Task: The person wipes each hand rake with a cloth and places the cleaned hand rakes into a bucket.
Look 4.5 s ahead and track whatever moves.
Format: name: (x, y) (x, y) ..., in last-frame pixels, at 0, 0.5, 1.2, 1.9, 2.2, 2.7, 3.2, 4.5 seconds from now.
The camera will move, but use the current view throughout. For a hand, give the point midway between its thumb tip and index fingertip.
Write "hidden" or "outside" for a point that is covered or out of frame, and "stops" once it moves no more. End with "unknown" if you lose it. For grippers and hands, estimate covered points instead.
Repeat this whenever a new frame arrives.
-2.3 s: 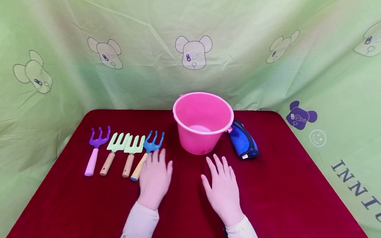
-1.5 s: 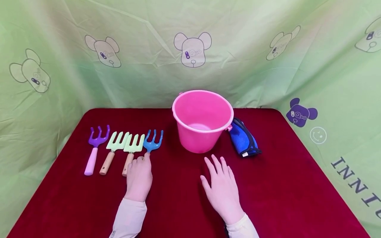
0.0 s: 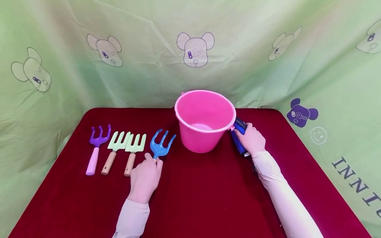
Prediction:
blue hand rake with wooden handle: (156, 156) (152, 154) (173, 120) (199, 120) (198, 120) (200, 124) (201, 124) (205, 128)
blue cloth with black trim: (240, 137) (240, 136) (240, 137) (244, 136) (250, 126) (263, 111) (226, 116) (218, 119)
left hand: (157, 164) (155, 161) (174, 129) (202, 126) (201, 128) (202, 132) (203, 131) (208, 132)
right hand: (246, 129) (247, 131) (246, 131) (251, 130) (259, 119) (274, 105) (235, 118) (228, 115)

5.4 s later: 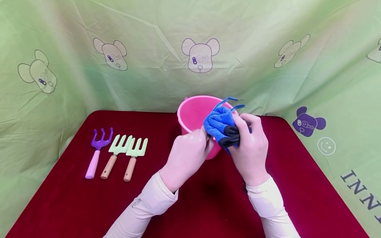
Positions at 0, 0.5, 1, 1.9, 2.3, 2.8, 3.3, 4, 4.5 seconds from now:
blue cloth with black trim: (222, 127) (223, 126) (225, 126) (228, 124) (230, 122) (231, 121) (233, 121) (237, 120) (241, 120)
right hand: (234, 121) (234, 121) (236, 120) (240, 118) (243, 116) (245, 115) (248, 113) (248, 115) (252, 116)

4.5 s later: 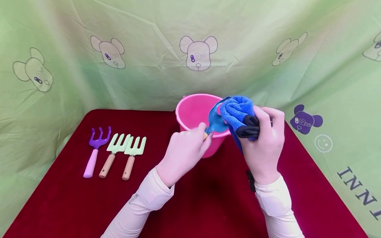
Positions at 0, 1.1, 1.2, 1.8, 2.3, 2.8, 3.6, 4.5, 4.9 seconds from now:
blue cloth with black trim: (239, 118) (224, 125) (224, 125) (224, 125) (225, 125) (227, 124) (237, 120) (245, 123) (248, 128)
right hand: (250, 114) (233, 121) (234, 121) (235, 120) (237, 118) (241, 116) (254, 111) (265, 116) (267, 120)

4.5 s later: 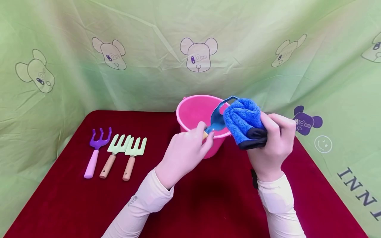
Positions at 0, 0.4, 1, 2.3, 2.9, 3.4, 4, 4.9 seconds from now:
blue cloth with black trim: (245, 123) (248, 128) (221, 138) (221, 131) (229, 128) (236, 125) (245, 122) (257, 118)
left hand: (211, 138) (208, 135) (203, 132) (208, 135) stops
right hand: (264, 116) (267, 120) (233, 132) (232, 125) (237, 123) unknown

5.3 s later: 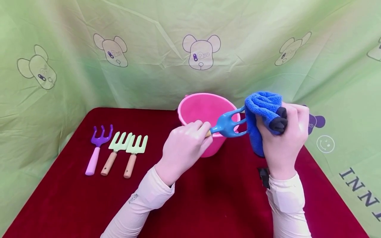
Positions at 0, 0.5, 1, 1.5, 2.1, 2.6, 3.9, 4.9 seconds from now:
blue hand rake with wooden handle: (213, 130) (216, 132) (216, 133) (212, 128) (209, 122) (215, 128) (218, 130) (219, 132)
blue cloth with black trim: (264, 116) (270, 113) (271, 114) (276, 112) (259, 123) (233, 126) (235, 123) (239, 121)
left hand: (209, 135) (211, 137) (214, 136) (214, 130) (210, 130) (216, 136) (219, 139) (219, 142)
right hand: (274, 108) (280, 106) (281, 107) (286, 106) (271, 118) (244, 120) (249, 115) (257, 112)

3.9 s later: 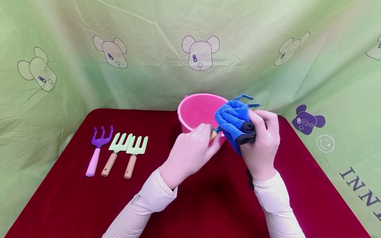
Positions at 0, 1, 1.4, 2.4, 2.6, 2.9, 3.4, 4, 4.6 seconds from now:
blue hand rake with wooden handle: (217, 130) (219, 132) (219, 134) (219, 132) (218, 131) (213, 124) (203, 113) (198, 122) (202, 128)
blue cloth with black trim: (235, 123) (239, 121) (243, 118) (244, 116) (244, 115) stops
left hand: (219, 140) (219, 142) (220, 143) (217, 137) (213, 137) (210, 130) (200, 121) (206, 118) (209, 129)
right hand: (248, 115) (256, 112) (262, 110) (261, 109) (261, 108) (264, 108) (266, 108) (264, 109) (262, 110)

